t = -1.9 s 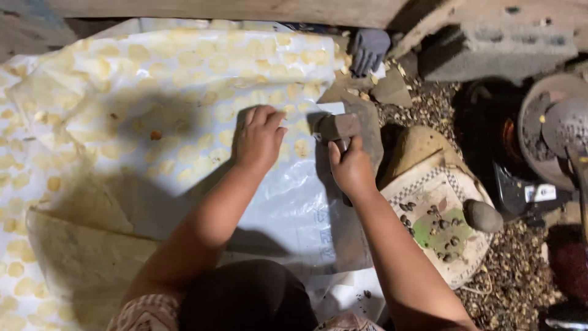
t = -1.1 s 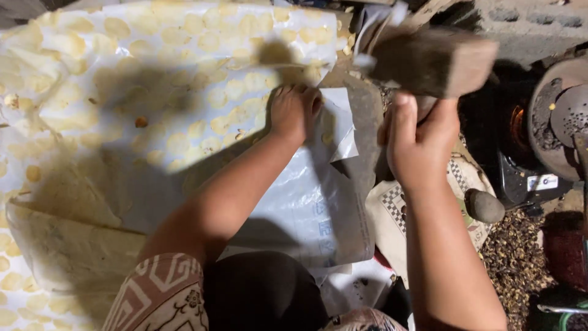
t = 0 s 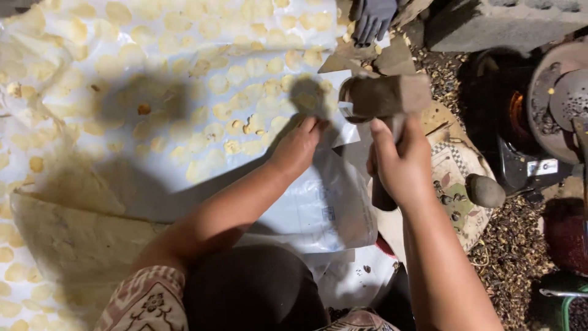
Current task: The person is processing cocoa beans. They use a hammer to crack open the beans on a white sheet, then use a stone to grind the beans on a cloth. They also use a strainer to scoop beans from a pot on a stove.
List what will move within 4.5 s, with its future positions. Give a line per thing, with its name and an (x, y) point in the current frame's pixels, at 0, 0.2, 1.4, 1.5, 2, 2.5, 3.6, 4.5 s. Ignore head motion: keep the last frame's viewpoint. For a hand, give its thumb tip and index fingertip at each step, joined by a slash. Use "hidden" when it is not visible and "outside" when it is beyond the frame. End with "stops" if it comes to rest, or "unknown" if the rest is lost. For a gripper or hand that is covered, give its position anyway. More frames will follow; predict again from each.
hammer with brown handle: (388, 106) (367, 141) (341, 139) (351, 125) (344, 133) (320, 145) (374, 138) (309, 145)
left hand: (312, 139)/(321, 126) (312, 124)/(314, 112) (256, 129)/(259, 124) (254, 128)/(258, 121) (285, 132)/(287, 129) (270, 120)/(276, 111) (289, 143)/(284, 135) (259, 138)/(236, 102)
right hand: (376, 123)/(381, 138) (349, 148)/(356, 159) (331, 152)/(348, 152) (340, 137)/(355, 147) (328, 148)/(345, 156) (311, 160)/(331, 159) (359, 171)/(345, 171) (308, 155)/(321, 161)

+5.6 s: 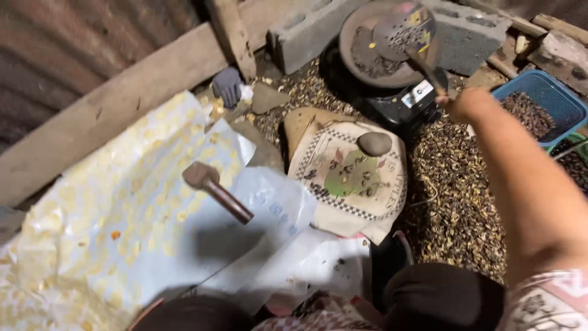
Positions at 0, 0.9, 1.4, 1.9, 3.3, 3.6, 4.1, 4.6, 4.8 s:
rounded grey stone: (374, 143) (374, 143) (374, 143) (374, 143) (374, 143) (374, 143) (359, 150) (347, 168) (327, 171)
metal strainer with wooden handle: (410, 48) (390, 86) (401, 48) (386, 74) (387, 87) stops
handful of beans: (345, 177) (345, 177) (345, 177) (345, 177) (311, 186) (307, 201) (317, 192) (327, 183) (317, 178)
right hand: (440, 98)/(469, 93) (408, 112)/(403, 111) (429, 105)/(427, 86) (401, 112)/(398, 107) (316, 178)/(312, 165) (350, 187)/(349, 178) (359, 161)/(356, 142) (350, 178)/(350, 158) (333, 180)/(331, 161)

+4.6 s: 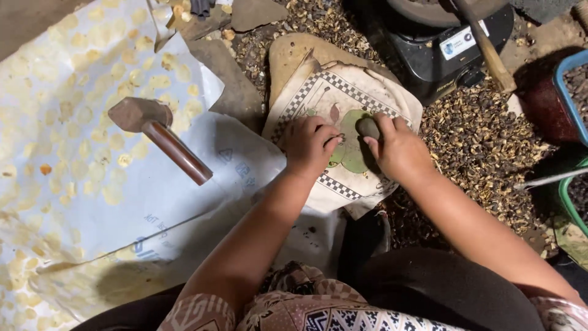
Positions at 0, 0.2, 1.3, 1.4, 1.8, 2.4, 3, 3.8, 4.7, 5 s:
rounded grey stone: (368, 129) (342, 130) (343, 114) (340, 118) (340, 123) (336, 128) (340, 121) (341, 114) (330, 126) (343, 139)
handful of beans: (336, 140) (326, 131) (322, 130) (322, 130) (321, 139) (323, 135) (321, 139) (324, 147) (321, 149) (328, 155)
left hand: (341, 140)/(335, 132) (329, 135)/(327, 122) (324, 135)/(322, 124) (324, 135)/(321, 125) (324, 136)/(319, 122) (324, 138)/(322, 129) (314, 137)/(317, 124) (314, 137)/(316, 125) (316, 135)/(313, 129) (330, 136)/(326, 128)
right hand: (368, 141)/(375, 114) (346, 140)/(350, 115) (344, 126)/(348, 103) (343, 126)/(344, 104) (340, 136)/(342, 111) (338, 145)/(338, 118) (340, 133)/(343, 106) (341, 126)/(347, 100) (336, 137)/(333, 116) (346, 154)/(349, 134)

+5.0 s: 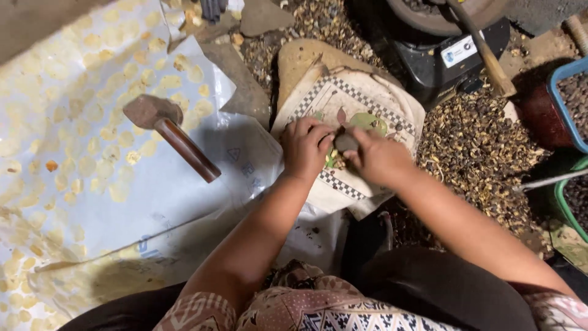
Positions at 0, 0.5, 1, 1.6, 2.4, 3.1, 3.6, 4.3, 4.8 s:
rounded grey stone: (346, 142) (346, 123) (344, 132) (336, 125) (326, 118) (310, 123) (319, 124) (363, 101) (363, 101)
left hand: (334, 138)/(330, 131) (319, 138)/(320, 127) (331, 141)/(326, 126) (320, 137)/(318, 130) (316, 136)/(313, 126) (308, 144)/(296, 120) (317, 145)/(299, 120) (314, 135)/(315, 128) (314, 152)/(314, 147)
right hand: (349, 156)/(352, 137) (345, 134)/(351, 111) (349, 146)/(349, 122) (341, 136)/(342, 112) (330, 130)/(334, 111) (316, 137)/(320, 116) (325, 137)/(324, 115) (367, 152)/(366, 142) (340, 151)/(347, 145)

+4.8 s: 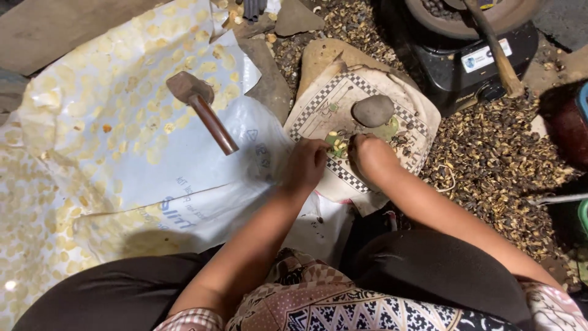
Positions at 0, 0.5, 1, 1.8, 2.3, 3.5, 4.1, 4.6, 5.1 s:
hammer with brown handle: (200, 106) (200, 106) (200, 106) (200, 106) (200, 106) (203, 87) (181, 117) (168, 122) (182, 136)
handful of beans: (338, 146) (335, 141) (333, 141) (337, 147) (341, 152) (144, 146) (143, 151) (142, 155) (123, 167)
left hand: (325, 151)/(327, 147) (322, 155)/(330, 150) (323, 156)/(332, 148) (312, 139)/(319, 137) (343, 140)/(357, 134) (202, 136)/(199, 130) (191, 125)/(189, 116) (204, 148)/(203, 141) (186, 144)/(188, 138)
right hand: (353, 154)/(361, 149) (340, 148)/(340, 145) (351, 139)/(352, 139) (333, 142)/(331, 131) (390, 125)/(379, 123) (225, 101)/(245, 90) (211, 130)/(229, 118) (199, 131)/(215, 121) (220, 142)/(236, 138)

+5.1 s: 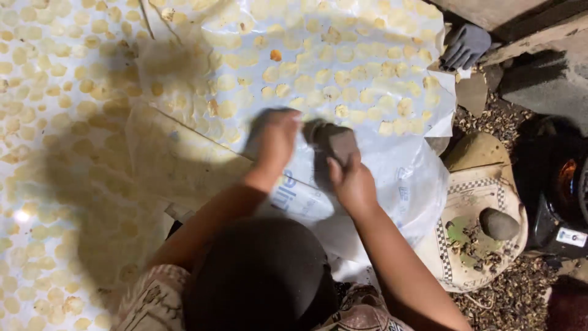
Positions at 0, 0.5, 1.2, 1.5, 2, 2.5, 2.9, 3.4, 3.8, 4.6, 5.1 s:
hammer with brown handle: (336, 143) (370, 116) (362, 115) (304, 124) (300, 123) (285, 116) (298, 82) (327, 159) (366, 185) (391, 182) (413, 174)
white plastic sheet with yellow discs: (317, 97) (317, 97) (317, 97) (317, 97) (317, 97) (317, 97) (317, 97) (320, 92) (307, 105) (307, 103) (292, 105)
handful of beans: (272, 130) (234, 118) hidden hidden hidden hidden (184, 121) hidden hidden hidden hidden
left hand: (289, 126)/(293, 121) (231, 98)/(243, 96) (295, 125)/(294, 122) (242, 118)/(244, 109) (263, 130)/(267, 123) (256, 129)/(260, 125) (177, 94)/(195, 94) (248, 19)/(231, 10) (213, 18)/(198, 19) (323, 144)/(323, 141) (277, 202)/(277, 203)
right hand: (340, 164)/(352, 170) (353, 138)/(369, 141) (335, 144)/(329, 146) (302, 147)/(324, 140) (296, 140)/(316, 136) (292, 135)/(306, 136) (290, 112)/(314, 110) (328, 182)/(342, 163) (360, 208)/(368, 203) (378, 192)/(390, 205) (329, 203)/(329, 191)

